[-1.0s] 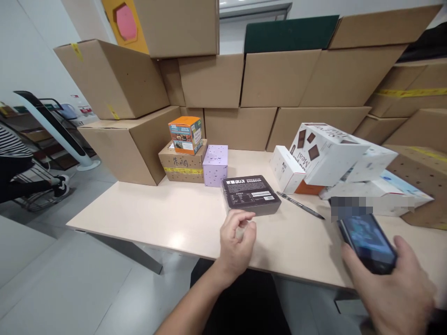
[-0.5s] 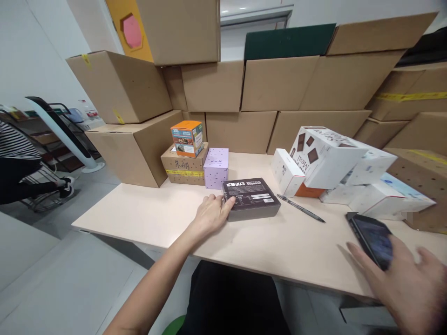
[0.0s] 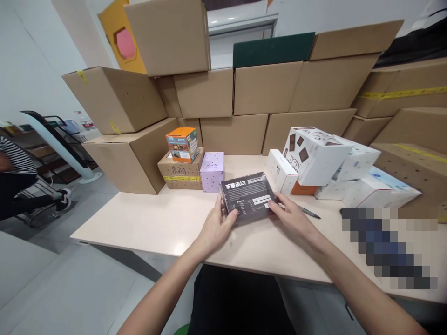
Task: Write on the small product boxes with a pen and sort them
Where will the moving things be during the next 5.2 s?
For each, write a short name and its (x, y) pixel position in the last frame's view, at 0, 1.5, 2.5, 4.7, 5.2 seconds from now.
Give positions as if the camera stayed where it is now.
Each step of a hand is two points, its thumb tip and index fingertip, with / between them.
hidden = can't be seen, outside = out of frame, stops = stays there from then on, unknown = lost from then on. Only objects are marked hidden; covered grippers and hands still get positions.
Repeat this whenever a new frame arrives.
dark brown 20% box: (248, 197) (213, 147) stops
white power bank box: (281, 172) (274, 164) (251, 196) stops
black pen: (309, 212) hidden hidden (289, 199) (309, 176)
left hand: (237, 209)/(230, 194) (221, 175)/(218, 170) (227, 194)/(228, 189) (231, 195)/(230, 199) (233, 195)/(231, 199)
right hand: (268, 198)/(264, 195) (276, 177)/(278, 174) (278, 195)/(273, 190) (297, 205)/(302, 207) (298, 177)/(305, 179)

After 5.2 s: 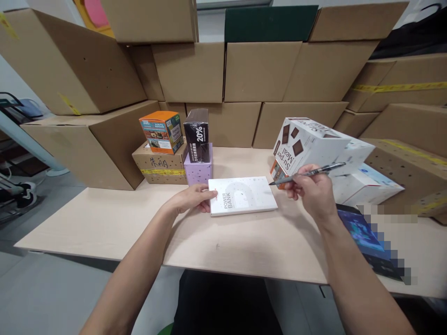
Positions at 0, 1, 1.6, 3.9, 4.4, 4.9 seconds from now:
black handheld scanner: (365, 240) (365, 240) (365, 240) hidden (231, 184) (241, 190)
white power bank box: (242, 195) (233, 200) (232, 200) (237, 197) (224, 197) (224, 197)
black pen: (307, 174) (253, 185) (251, 185) (274, 199) stops
left hand: (220, 193)/(218, 197) (252, 226)/(251, 227) (251, 227)/(250, 228) (243, 219)/(241, 222) (231, 191)/(231, 196) (240, 199)/(233, 193)
right hand: (292, 174)/(298, 176) (237, 188)/(239, 192) (236, 189)/(237, 194) unknown

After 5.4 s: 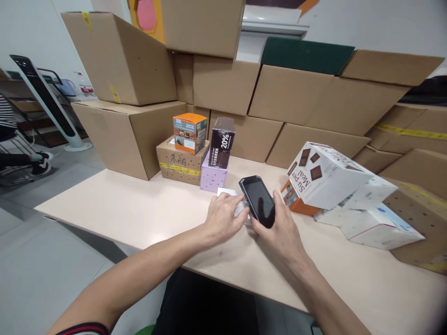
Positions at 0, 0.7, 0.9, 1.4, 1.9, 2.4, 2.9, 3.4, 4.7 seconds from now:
black handheld scanner: (258, 201) (257, 201) (257, 201) (267, 200) (340, 262) (340, 258) (348, 264) stops
white power bank box: (237, 205) (237, 205) (237, 205) (237, 205) (250, 209) (251, 211) (246, 178) (230, 171) (235, 163)
white Super Meal box: (326, 177) (326, 177) (326, 177) (326, 177) (326, 177) (326, 177) (326, 177) (326, 177) (264, 213)
left hand: (246, 209)/(246, 196) (246, 211)/(247, 198) (246, 210)/(247, 197) (239, 203)/(239, 191) (233, 203)/(234, 194) (233, 229)/(237, 200) (240, 192)/(238, 187) (232, 194)/(227, 189) (220, 182)/(223, 183)
right hand: (254, 216)/(274, 190) (254, 216)/(272, 190) (254, 216)/(272, 190) (261, 216)/(283, 188) (334, 269)/(358, 246) (332, 262)/(346, 244) (229, 205)/(239, 185) (222, 189)/(223, 185) (301, 206)/(303, 188)

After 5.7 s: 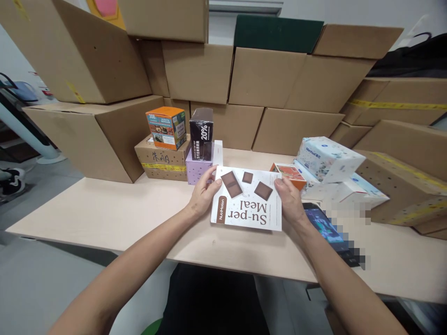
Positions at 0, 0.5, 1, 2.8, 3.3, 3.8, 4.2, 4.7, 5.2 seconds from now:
white Super Meal box: (247, 198) (248, 200) (247, 198) (250, 189) (245, 193) (245, 195) (242, 200) (241, 202) (243, 207)
black pen: (260, 204) (260, 204) (260, 204) (260, 204) hidden hidden hidden hidden (267, 184)
right hand: (275, 178)/(269, 179) (273, 178)/(267, 181) (273, 178)/(262, 182) (264, 203)/(265, 182) (261, 192)/(258, 189) (269, 185)/(261, 180) (273, 182)/(263, 186) (268, 195)/(266, 202) (271, 192)/(274, 197)

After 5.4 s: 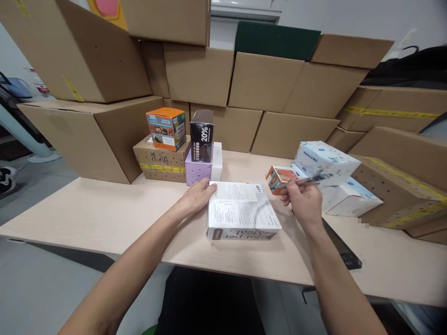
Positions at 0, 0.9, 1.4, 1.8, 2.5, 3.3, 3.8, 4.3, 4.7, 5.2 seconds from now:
black handheld scanner: (339, 245) (339, 245) (339, 245) (339, 245) (309, 225) (295, 212) (232, 202) (233, 204) stops
white Super Meal box: (243, 211) (242, 212) (242, 212) (242, 211) (239, 208) (237, 208) (224, 211) stops
black pen: (302, 181) (281, 186) (280, 186) (295, 181) hidden hidden hidden hidden hidden hidden
left hand: (215, 183)/(214, 188) (237, 206)/(243, 212) (237, 206)/(243, 211) (233, 202)/(241, 211) (228, 193)/(237, 205) (230, 199)/(238, 204) (230, 191)/(232, 201) stops
right hand: (286, 180)/(289, 186) (263, 186)/(263, 194) (261, 186)/(262, 195) (278, 184)/(274, 191) (294, 213)/(316, 200) (287, 222)/(315, 205) (242, 214)/(266, 190) (241, 216)/(268, 192) (240, 217)/(266, 193) (240, 215)/(270, 192)

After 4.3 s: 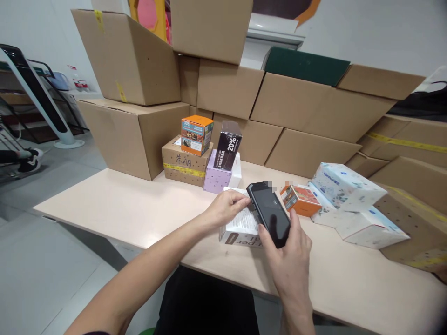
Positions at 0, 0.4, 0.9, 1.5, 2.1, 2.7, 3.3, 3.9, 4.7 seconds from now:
black handheld scanner: (270, 214) (270, 214) (270, 214) (310, 227) (336, 256) (351, 263) stops
white Super Meal box: (243, 220) (243, 220) (243, 220) (254, 220) (254, 219) (262, 214) (260, 188) (251, 172) (251, 172)
left hand: (252, 200)/(249, 212) (252, 200)/(248, 212) (251, 200)/(249, 211) (244, 193)/(244, 202) (232, 189)/(225, 198) (242, 192)/(241, 191) (252, 212)/(260, 193) (244, 212)/(248, 213) (242, 214)/(245, 215)
right hand: (262, 228)/(291, 207) (261, 228)/(289, 208) (261, 226)/(293, 208) (295, 233)/(334, 224) (325, 256)/(355, 258) unknown

